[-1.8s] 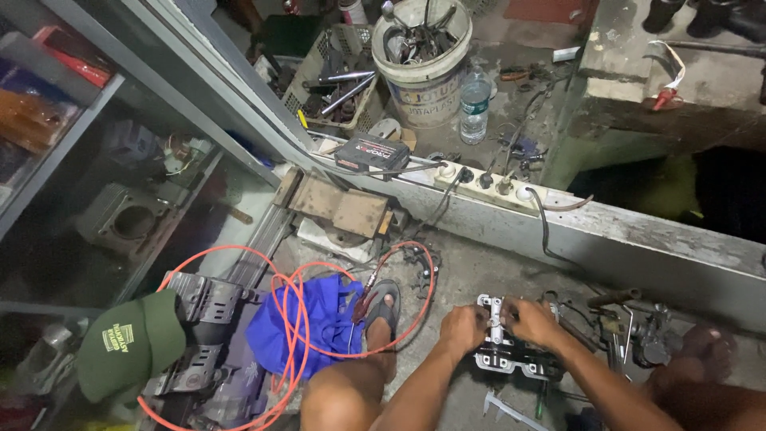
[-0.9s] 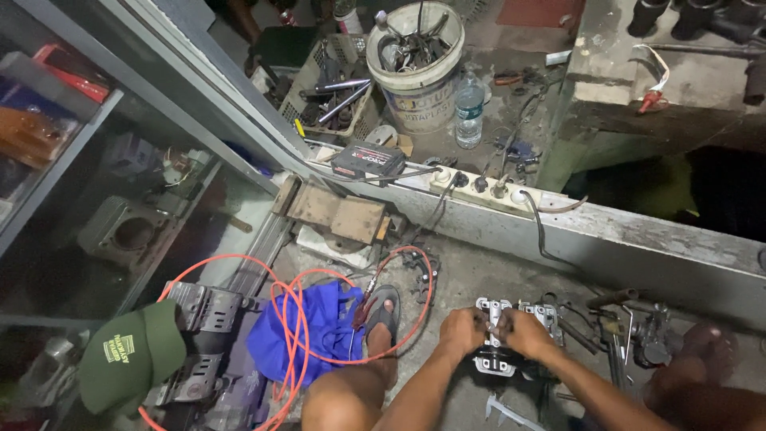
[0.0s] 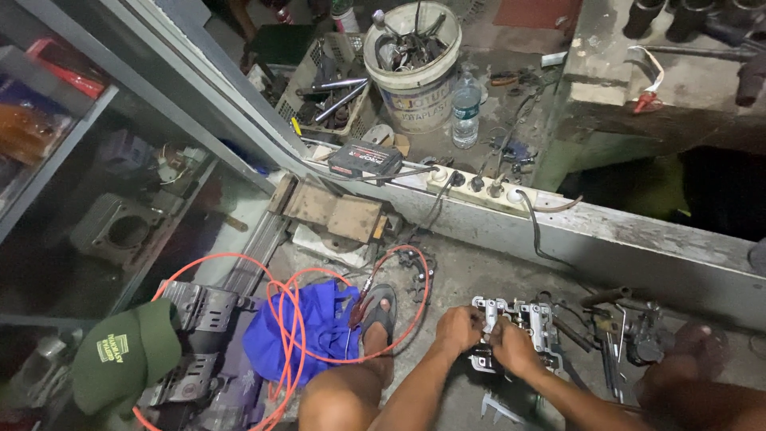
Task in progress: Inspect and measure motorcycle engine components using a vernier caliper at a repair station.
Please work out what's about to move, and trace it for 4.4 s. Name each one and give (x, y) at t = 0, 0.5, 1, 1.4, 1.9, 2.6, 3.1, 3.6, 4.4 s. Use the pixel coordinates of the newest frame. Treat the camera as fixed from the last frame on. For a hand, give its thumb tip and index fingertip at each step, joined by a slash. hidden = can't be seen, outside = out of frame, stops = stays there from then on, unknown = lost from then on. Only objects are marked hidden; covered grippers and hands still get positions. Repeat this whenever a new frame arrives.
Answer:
right hand: (496, 333)/(493, 328) (503, 325)/(500, 320) (498, 332)/(496, 329) (526, 335)/(530, 335) (508, 338)/(505, 331) (504, 333)/(504, 328) (509, 329)/(518, 328) (503, 337)/(503, 336) (506, 327)/(505, 326)

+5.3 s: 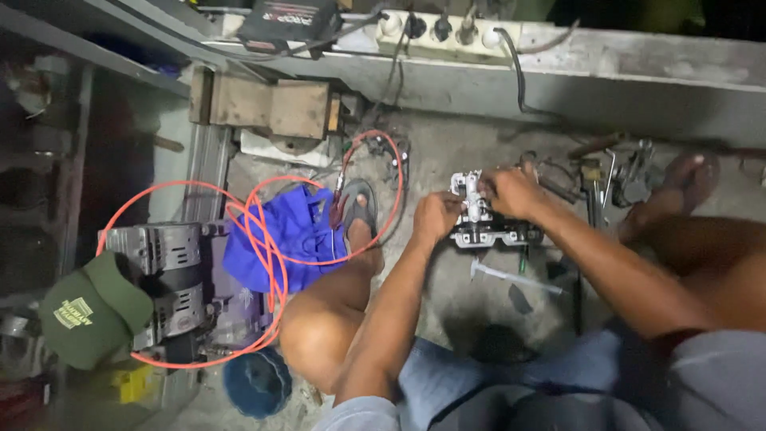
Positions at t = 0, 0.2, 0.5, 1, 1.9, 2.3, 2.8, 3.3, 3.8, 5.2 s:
right hand: (487, 193)/(485, 186) (486, 196)/(480, 187) (482, 220)/(479, 216) (496, 197)/(489, 192) (482, 198)/(478, 188) (485, 205)/(489, 207) (493, 197)/(493, 194) (484, 194)/(487, 191) (483, 202)/(486, 190) (488, 199)/(495, 200)

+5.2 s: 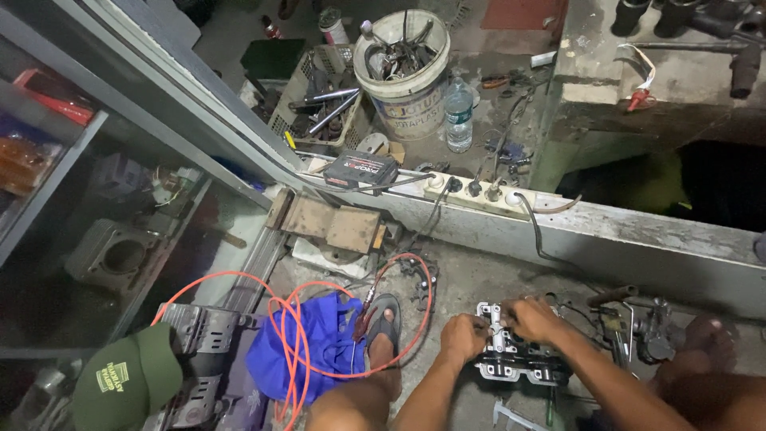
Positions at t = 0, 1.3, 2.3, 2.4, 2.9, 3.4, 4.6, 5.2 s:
right hand: (504, 324)/(511, 326) (512, 341)/(501, 329) (506, 326)/(506, 325) (509, 328)/(505, 326) (502, 326)/(504, 324) (504, 343)/(501, 327) (502, 338)/(494, 337) (512, 331)/(494, 319)

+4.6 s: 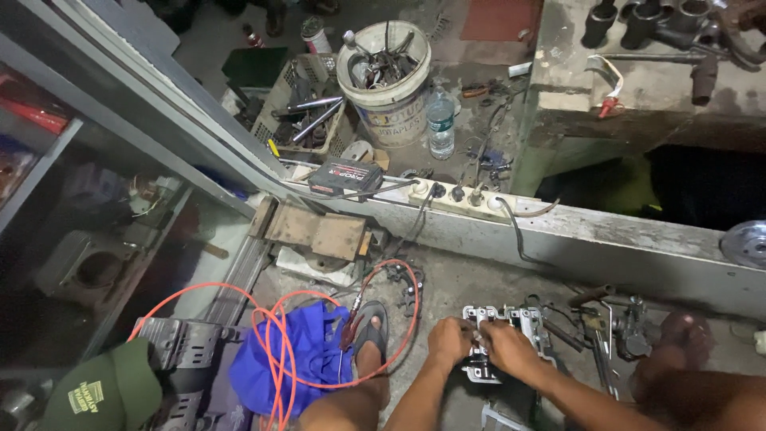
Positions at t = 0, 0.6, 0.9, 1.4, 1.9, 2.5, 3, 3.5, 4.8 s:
right hand: (488, 340)/(481, 339) (497, 333)/(480, 322) (494, 334)/(479, 325) (482, 341)/(486, 338) (494, 329)/(484, 326) (495, 335)/(481, 333) (493, 339)/(497, 340) (491, 334)/(486, 333) (500, 337)/(485, 333)

